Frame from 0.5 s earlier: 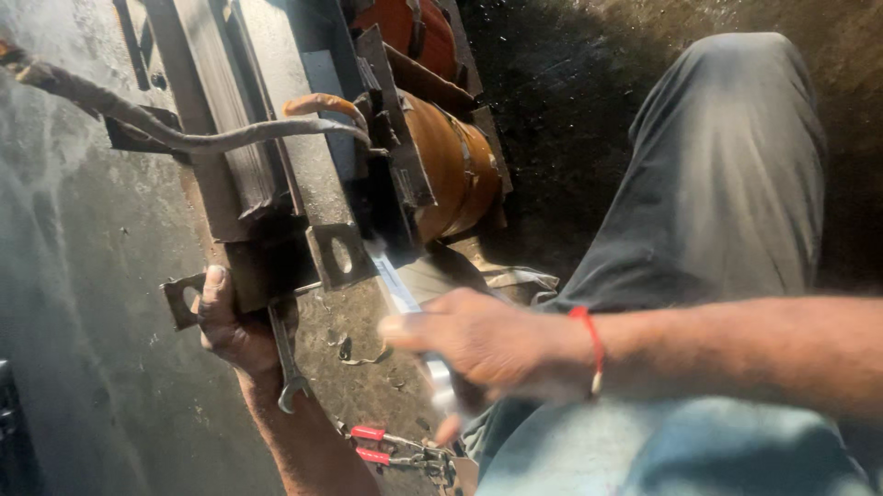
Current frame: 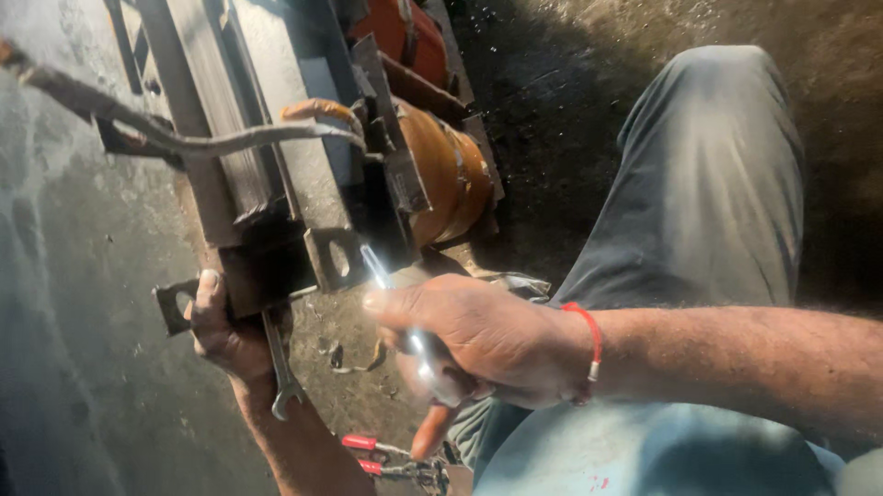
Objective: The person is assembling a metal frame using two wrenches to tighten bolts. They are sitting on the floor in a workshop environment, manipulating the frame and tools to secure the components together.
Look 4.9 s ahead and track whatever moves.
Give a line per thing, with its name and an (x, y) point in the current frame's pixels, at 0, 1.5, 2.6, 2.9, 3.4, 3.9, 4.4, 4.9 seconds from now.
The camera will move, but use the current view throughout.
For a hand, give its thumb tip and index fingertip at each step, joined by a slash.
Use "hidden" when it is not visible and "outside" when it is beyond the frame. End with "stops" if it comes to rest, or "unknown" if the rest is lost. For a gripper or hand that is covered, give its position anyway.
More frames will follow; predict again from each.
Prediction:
shiny silver wrench: (403, 317) (434, 233) (395, 329) (417, 289) (397, 213) (351, 224) (354, 231) (397, 285)
dull steel open-ended wrench: (279, 362) (277, 377) (270, 381) (269, 383) (274, 376) (276, 380) (275, 397) (259, 401)
left hand: (207, 283)/(243, 283) (205, 294)/(238, 301) (200, 298)/(236, 293) (199, 300)/(235, 295) (204, 309)/(234, 276) (201, 309)/(231, 269) (191, 305)/(234, 290) (189, 299)/(227, 312)
right hand: (400, 306)/(427, 356) (467, 255)/(458, 232) (377, 283)/(370, 331) (401, 292)/(411, 317) (423, 203)/(429, 192) (430, 113)/(449, 118) (378, 209)/(379, 195) (419, 331)/(430, 310)

